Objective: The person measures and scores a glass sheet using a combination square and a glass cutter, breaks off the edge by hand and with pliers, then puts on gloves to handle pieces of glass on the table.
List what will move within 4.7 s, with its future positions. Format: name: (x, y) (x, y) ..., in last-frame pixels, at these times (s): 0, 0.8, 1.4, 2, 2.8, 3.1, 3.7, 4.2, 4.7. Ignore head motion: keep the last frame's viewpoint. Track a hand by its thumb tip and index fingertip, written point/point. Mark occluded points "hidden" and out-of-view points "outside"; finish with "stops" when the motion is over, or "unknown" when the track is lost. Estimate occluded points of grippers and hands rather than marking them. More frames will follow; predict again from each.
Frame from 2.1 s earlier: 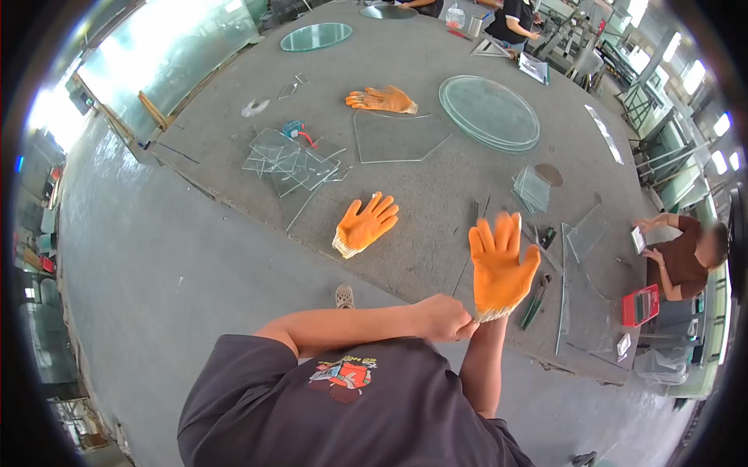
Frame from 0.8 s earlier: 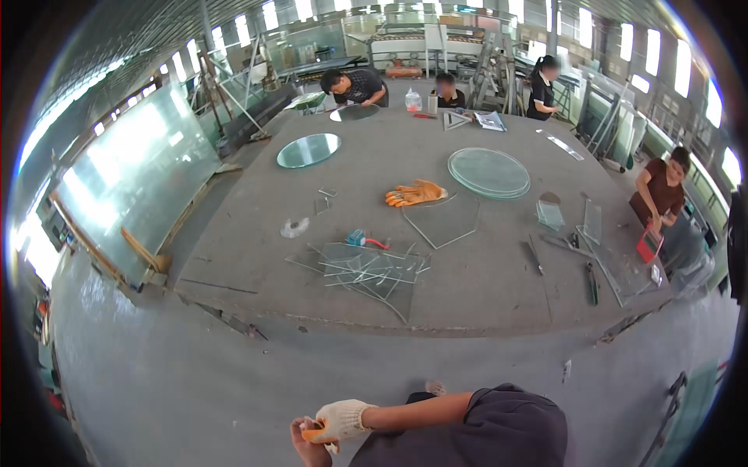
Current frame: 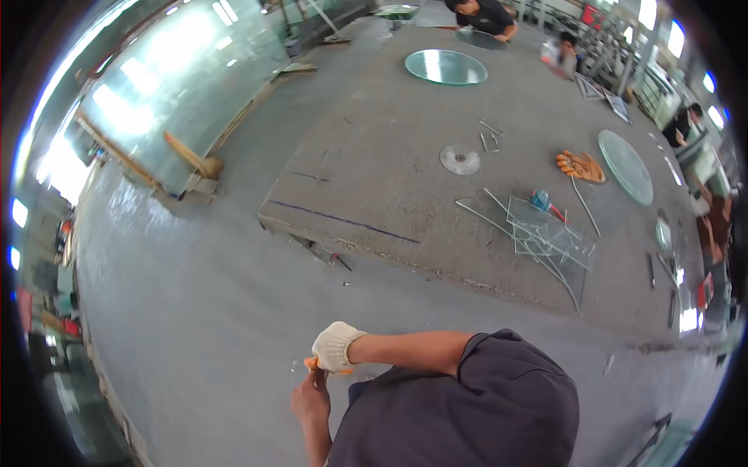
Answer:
orange and white work glove: (321, 367) (332, 340) (534, 412) (653, 347) (569, 195) (555, 205) (536, 184) hidden hidden
left hand: (317, 376)/(317, 379) (337, 324)/(353, 322) (527, 353)/(547, 348) (626, 304)/(639, 305) (532, 186)/(534, 158) (500, 190)/(510, 174) (502, 180)/(502, 176) (521, 214)/(513, 200) (497, 210)/(485, 194)
right hand: (324, 364)/(330, 361) (330, 344)/(339, 349) (473, 398)/(478, 399) (564, 352)/(564, 364) (526, 269)/(524, 270) (518, 271)/(520, 278) (518, 249)/(523, 254) (485, 227)/(484, 223) (527, 186)/(530, 174)

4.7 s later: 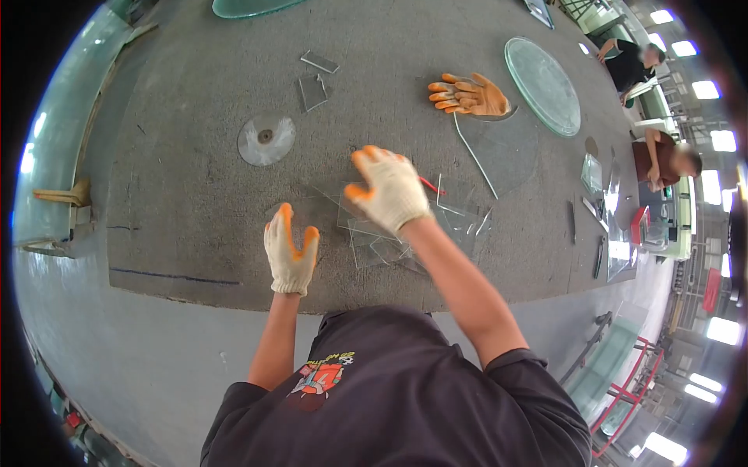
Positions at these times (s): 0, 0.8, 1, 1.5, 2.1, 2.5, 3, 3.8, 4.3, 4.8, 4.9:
blue oil bottle with red spout: (404, 170) (431, 101) stops
small rectangular glass piece: (453, 193) (453, 193) (453, 193) (446, 194) (445, 194) (452, 182) (450, 185) (466, 182) (406, 209) (402, 218) (402, 220)
left hand: (315, 232)/(293, 210) (341, 250)/(331, 224) (342, 251)/(333, 225) (340, 251)/(332, 225) (341, 250)/(333, 226) stops
right hand: (353, 190)/(362, 162) (451, 170)/(452, 161) (456, 186)/(461, 165) (453, 202)/(458, 174) (450, 206)/(463, 171) (456, 194)/(474, 167) (452, 202)/(472, 171) (473, 183)/(472, 173) (422, 224)/(426, 219) (418, 227)/(433, 226) (420, 226)/(436, 223)

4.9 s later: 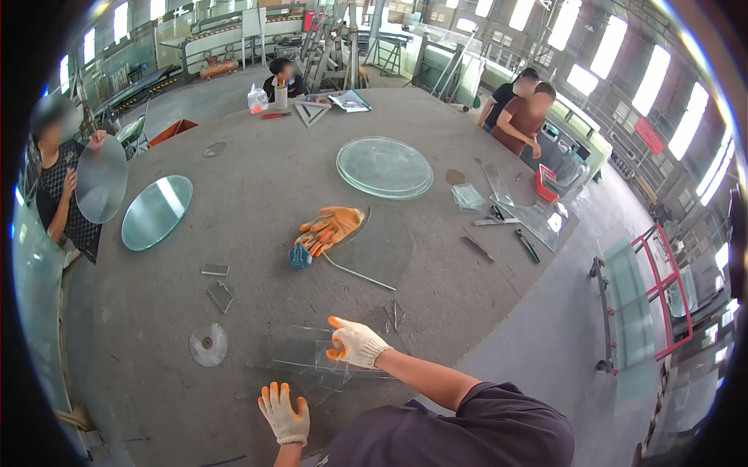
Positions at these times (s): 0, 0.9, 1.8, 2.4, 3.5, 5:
stack of glass offcuts: (323, 361) (317, 367) (340, 370) (332, 371) (343, 388) (355, 397)
left hand: (299, 401)/(284, 386) (338, 397)/(347, 402) (339, 392)/(353, 393) (341, 395)/(355, 395) (357, 405)/(373, 406) (374, 415)/(383, 411)
right hand: (335, 352)/(345, 343) (329, 359)/(335, 336) (330, 352)/(340, 349) (328, 359)/(331, 342) (332, 378)/(342, 366) (345, 394)/(355, 379)

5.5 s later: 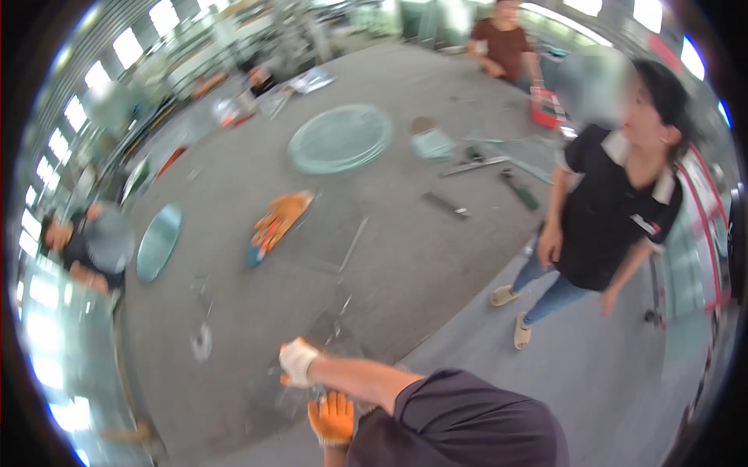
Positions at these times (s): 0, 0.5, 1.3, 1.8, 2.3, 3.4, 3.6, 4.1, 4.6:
stack of glass offcuts: (294, 388) (298, 380) (300, 383) (295, 383) (298, 385) (313, 367) (320, 369) (315, 378) (310, 380)
left hand: (309, 405)/(325, 399) (311, 407)/(324, 400) (311, 406)/(325, 400) (322, 409)/(330, 402) (315, 418)/(334, 411) (314, 409)/(291, 392) (311, 393)/(287, 362) stops
right hand: (286, 379)/(298, 364) (282, 367)/(282, 347) (289, 370)/(283, 350) (288, 366)/(294, 355) (283, 366)/(280, 349) (375, 346)/(382, 349) (373, 379)/(374, 388) (313, 402)/(318, 419) (322, 404)/(315, 411)

